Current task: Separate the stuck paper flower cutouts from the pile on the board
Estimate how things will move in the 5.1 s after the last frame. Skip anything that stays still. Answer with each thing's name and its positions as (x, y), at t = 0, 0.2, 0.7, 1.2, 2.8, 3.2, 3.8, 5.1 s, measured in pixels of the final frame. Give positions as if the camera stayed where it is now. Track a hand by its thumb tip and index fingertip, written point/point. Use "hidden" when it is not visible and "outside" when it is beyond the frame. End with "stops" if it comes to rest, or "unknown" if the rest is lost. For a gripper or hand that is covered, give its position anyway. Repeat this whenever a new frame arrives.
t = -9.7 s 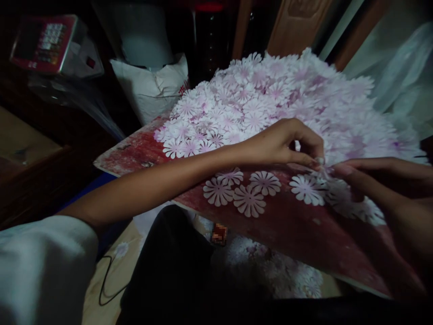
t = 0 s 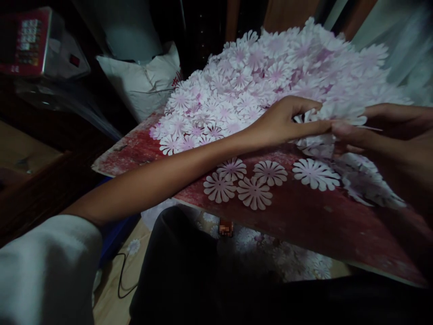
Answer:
clump of stuck paper flower cutouts: (328, 126) (313, 132) (322, 128) (304, 115) (307, 139) (312, 136) (323, 121) (306, 125)
left hand: (363, 115)/(316, 137) (359, 117)/(323, 121) (366, 125)/(314, 134) (363, 96)/(302, 123) unknown
right hand: (328, 129)/(336, 124) (331, 123)/(337, 126) (332, 126)/(337, 128) (410, 109)/(405, 133) (304, 146)/(304, 131) (304, 145)/(311, 141) (322, 138)/(329, 124) (337, 144)/(324, 150)

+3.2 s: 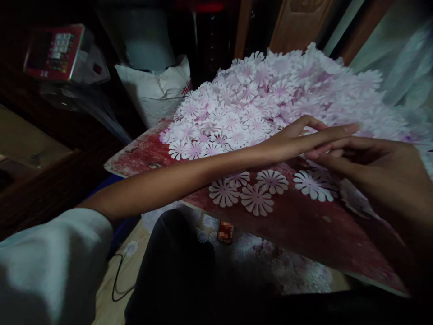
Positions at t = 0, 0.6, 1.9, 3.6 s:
clump of stuck paper flower cutouts: (313, 149) (322, 136) (307, 138) hidden
left hand: (376, 118)/(327, 138) (322, 126)/(298, 145) (330, 116)/(312, 145) (282, 140)/(277, 131)
right hand: (305, 156)/(311, 153) (322, 151)/(328, 139) (335, 158)/(324, 162) (362, 171)/(372, 218)

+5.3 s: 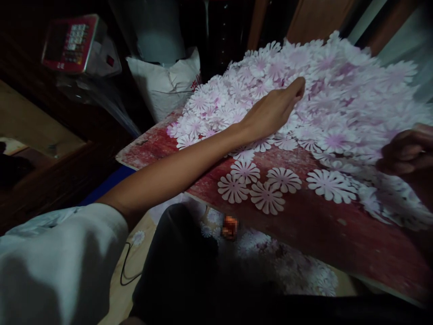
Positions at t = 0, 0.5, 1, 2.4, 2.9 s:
left hand: (301, 96)/(301, 100) (285, 128)/(316, 121) (330, 123)/(344, 119) (308, 141)/(289, 132) (297, 148)/(285, 131)

